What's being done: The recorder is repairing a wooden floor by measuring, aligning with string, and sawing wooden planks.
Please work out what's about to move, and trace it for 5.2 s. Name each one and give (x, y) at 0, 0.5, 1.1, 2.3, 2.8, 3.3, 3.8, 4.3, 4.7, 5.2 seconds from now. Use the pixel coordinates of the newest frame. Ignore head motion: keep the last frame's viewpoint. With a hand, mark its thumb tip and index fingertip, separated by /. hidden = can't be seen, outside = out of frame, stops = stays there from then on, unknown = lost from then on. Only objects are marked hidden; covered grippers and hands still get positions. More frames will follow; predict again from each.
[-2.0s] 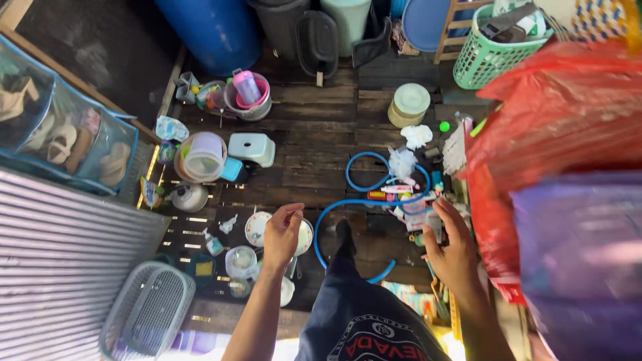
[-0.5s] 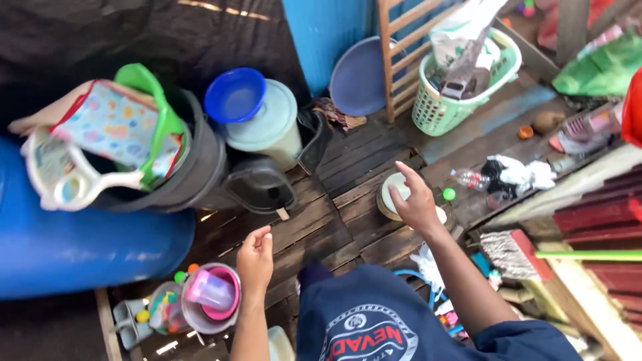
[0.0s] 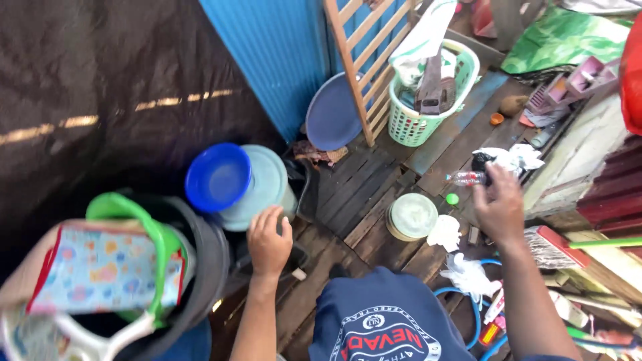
left hand: (283, 217)/(279, 206) (299, 138)/(296, 131) (381, 68)/(383, 55) (425, 40)/(433, 20) (426, 16)/(425, 18) (427, 29)/(430, 31) (432, 31)/(435, 33) (437, 23)/(442, 27) (432, 24)/(436, 28) outside
right hand: (477, 187)/(489, 165) (526, 161)/(566, 143) (560, 124)/(593, 106) (469, 39)/(492, 19) (472, 42)/(501, 20) (475, 45)/(499, 26) (484, 46)/(502, 33) (485, 50)/(498, 42) (486, 43)/(495, 35) (550, 48)/(558, 36)

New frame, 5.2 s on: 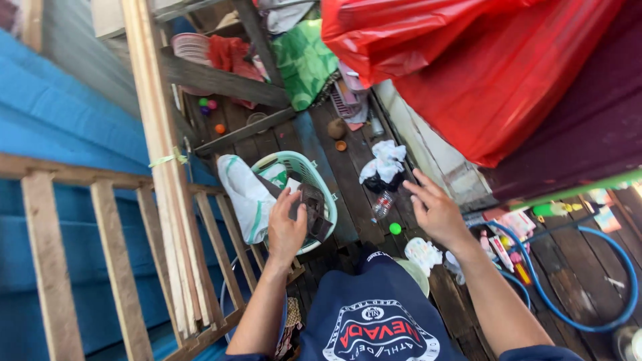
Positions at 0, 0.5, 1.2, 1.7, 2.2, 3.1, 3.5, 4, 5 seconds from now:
left hand: (302, 205)/(298, 192) (331, 142)/(328, 129) (315, 131)/(308, 114) (274, 149)/(268, 137) (262, 147)/(261, 137) (298, 42)/(286, 10) outside outside outside
right hand: (414, 198)/(406, 183) (519, 153)/(521, 138) (431, 146)/(422, 117) (392, 149)/(373, 114) (377, 136)/(358, 102) (395, 38)/outside (365, 4)/outside (398, 40)/outside outside

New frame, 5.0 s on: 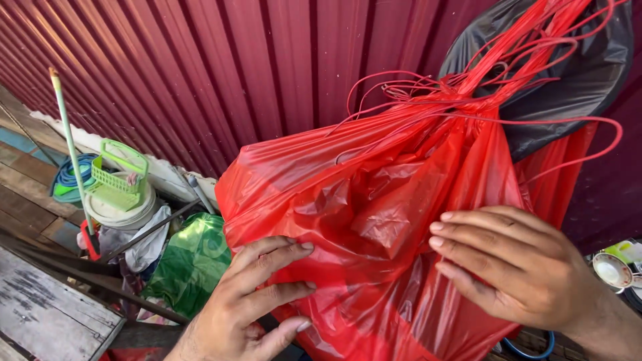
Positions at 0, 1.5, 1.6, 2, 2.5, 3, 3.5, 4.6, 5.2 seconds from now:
left hand: (307, 327)/(307, 294) (28, 275)/(19, 260) (12, 283)/outside outside (19, 352)/outside (65, 319)/(36, 318) outside outside outside

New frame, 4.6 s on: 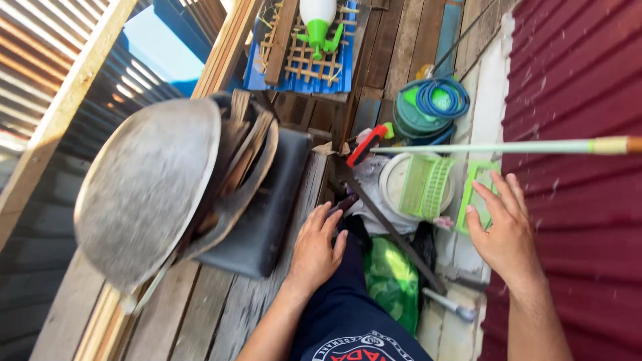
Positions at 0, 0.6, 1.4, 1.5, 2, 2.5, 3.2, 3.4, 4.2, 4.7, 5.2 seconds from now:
left hand: (344, 233)/(338, 209) (356, 128)/(348, 111) (318, 96)/(287, 95) (324, 106)/(293, 103) (334, 29)/(312, 25) outside outside outside outside outside outside
right hand: (469, 208)/(473, 181) (462, 56)/(457, 36) (434, 21)/outside (418, 6)/outside outside outside outside outside outside outside outside

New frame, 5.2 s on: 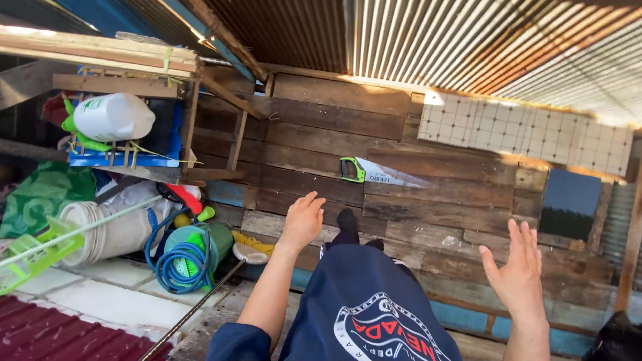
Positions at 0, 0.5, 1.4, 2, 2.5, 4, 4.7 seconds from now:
thin yellow string: hidden hidden hidden hidden (230, 218) (275, 199) (345, 171)
left hand: (321, 210)/(323, 198) (356, 176)/(345, 156) (371, 167)/(372, 153) (350, 174)/(349, 160) (265, 215)/(252, 217) (286, 207)/(285, 204) (405, 141)/(402, 138)
right hand: (483, 251)/(515, 222) (513, 210)/(536, 178) (466, 150)/(470, 130) (398, 165)/(396, 152) unknown

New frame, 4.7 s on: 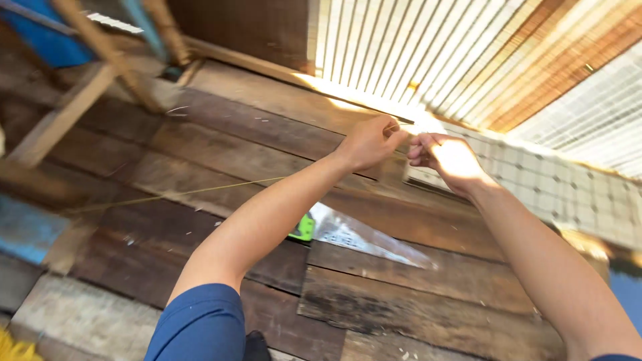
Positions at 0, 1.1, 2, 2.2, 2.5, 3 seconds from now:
thin yellow string: (263, 180) (393, 167) (362, 151) (371, 169) (377, 194) (383, 204)
left hand: (403, 134)/(393, 133) (344, 159)/(342, 156) (325, 140)/(324, 138) (315, 156)/(312, 153) (310, 181)/(308, 181) (319, 189)/(314, 189)
right hand: (425, 137)/(412, 145) (576, 205)/(570, 205) (584, 222)/(592, 218) (577, 227)/(583, 223) (567, 241)/(569, 240) (565, 256)/(564, 254)

